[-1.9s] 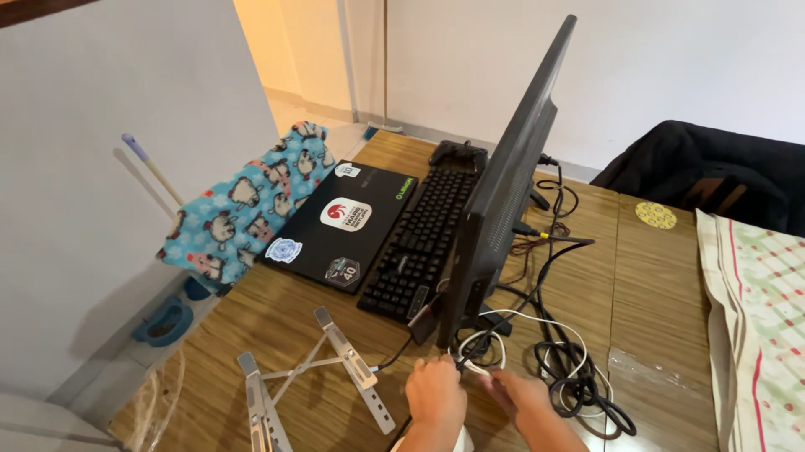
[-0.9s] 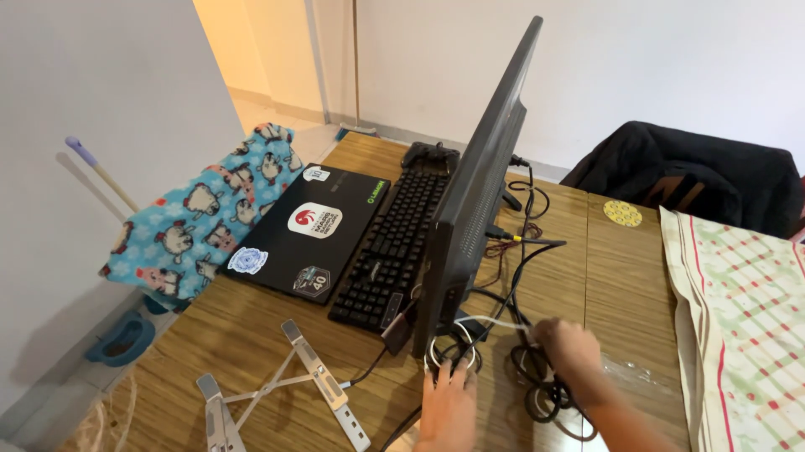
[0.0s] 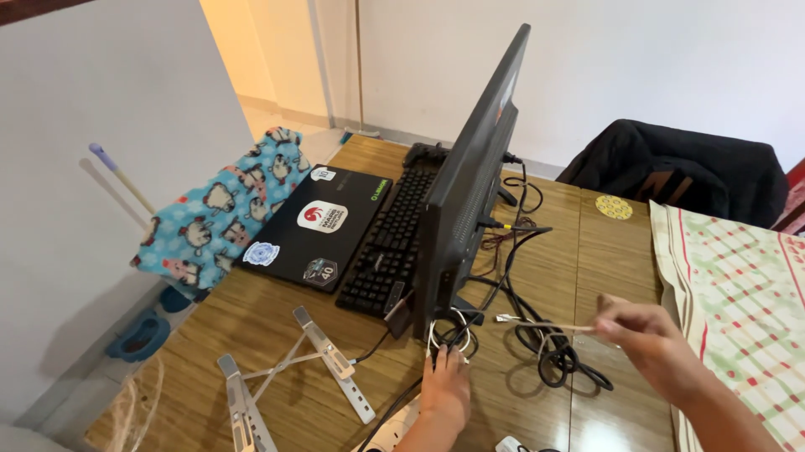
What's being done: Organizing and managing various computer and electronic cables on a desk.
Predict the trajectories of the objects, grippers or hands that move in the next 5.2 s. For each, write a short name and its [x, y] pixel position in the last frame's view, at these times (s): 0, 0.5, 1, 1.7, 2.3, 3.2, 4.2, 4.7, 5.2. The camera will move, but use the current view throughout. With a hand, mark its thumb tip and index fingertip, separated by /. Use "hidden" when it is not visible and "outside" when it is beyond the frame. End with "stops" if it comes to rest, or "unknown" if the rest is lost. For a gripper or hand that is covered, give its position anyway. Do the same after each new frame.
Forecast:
long white USB cable: [553, 329] [593, 370] [740, 402] outside outside outside outside outside [756, 418]
left hand: [467, 392]/[464, 359] [464, 379]/[463, 356] [566, 353]/[573, 328] outside outside outside outside outside outside
right hand: [595, 326]/[584, 339] [752, 337]/[765, 363] outside outside outside outside outside outside outside

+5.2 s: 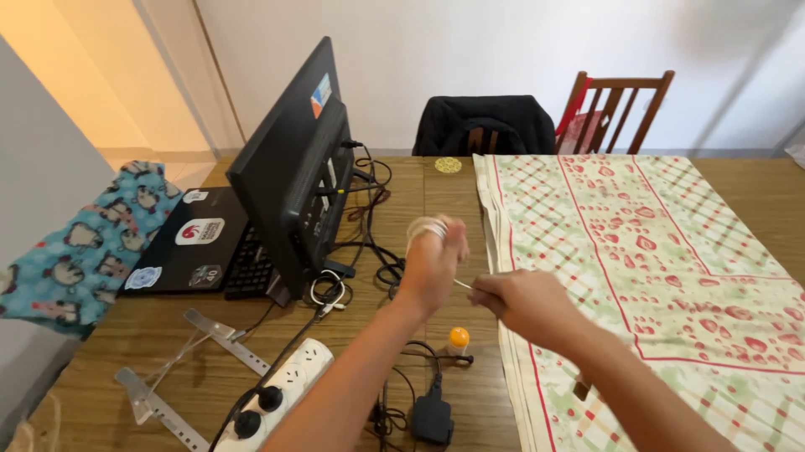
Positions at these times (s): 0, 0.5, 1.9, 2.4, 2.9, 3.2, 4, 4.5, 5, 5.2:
long white USB cable: [428, 230] [415, 237] [336, 339] [352, 292] [337, 297] [322, 293] [328, 289] stops
left hand: [462, 220]/[462, 253] [402, 194]/[410, 236] [346, 278]/[334, 317] [323, 334]/[318, 323] [307, 322]/[314, 308] [315, 319]/[316, 306] [322, 304]/[313, 288] [381, 299]/[378, 283] [384, 307]/[377, 287] [366, 305]/[371, 290]
right hand: [476, 296]/[488, 302] [446, 282]/[441, 280] [357, 307]/[353, 322] [363, 273]/[366, 291] [349, 285]/[350, 296] [337, 281]/[347, 291] [353, 289]/[360, 279] [472, 275]/[467, 275] [435, 308]/[425, 307] [398, 310]/[412, 315]

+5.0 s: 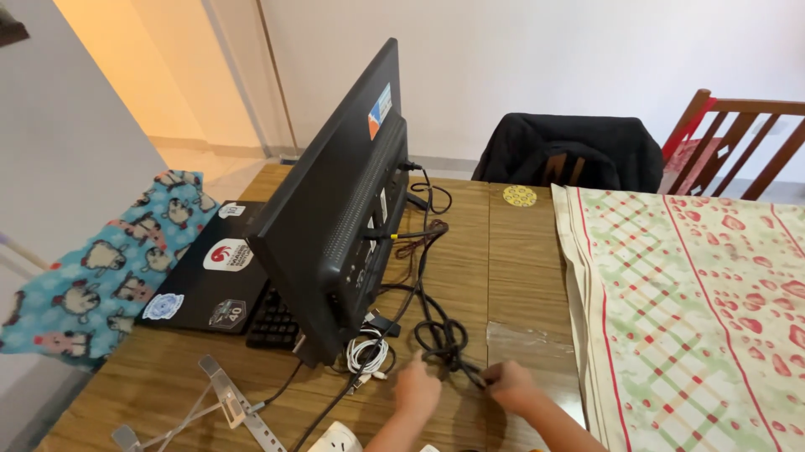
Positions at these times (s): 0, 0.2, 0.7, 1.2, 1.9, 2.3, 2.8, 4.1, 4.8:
thick black bundled power cable: [447, 345] [434, 351] [427, 338] [435, 326] [430, 332] [435, 336] [436, 335] [445, 335] [418, 295]
left hand: [427, 383]/[420, 351] [405, 378]/[413, 355] [414, 356]/[413, 336] [416, 372]/[415, 364] [419, 351]/[413, 338] [424, 364]/[419, 353] [423, 369]/[416, 339] [425, 350]/[425, 340] [448, 392]/[452, 377]
right hand: [491, 390]/[478, 383] [445, 389]/[461, 397] [446, 352]/[445, 370] [452, 348]/[449, 338] [437, 349]/[446, 357] [442, 352]/[450, 352] [442, 355]/[450, 356] [443, 324]/[450, 331] [421, 288]/[436, 289]

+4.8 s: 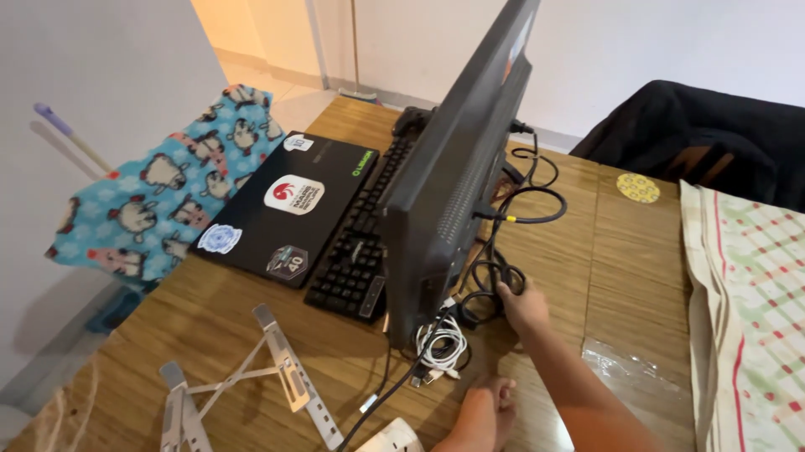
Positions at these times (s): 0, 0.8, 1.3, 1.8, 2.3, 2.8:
thick black bundled power cable: [491, 286] [500, 305] stops
left hand: [507, 402]/[512, 386] [383, 388]/[372, 385] [356, 355]/[362, 362] [346, 380]/[353, 377] outside outside
right hand: [500, 282]/[515, 285] [470, 434]/[465, 409] outside outside outside outside

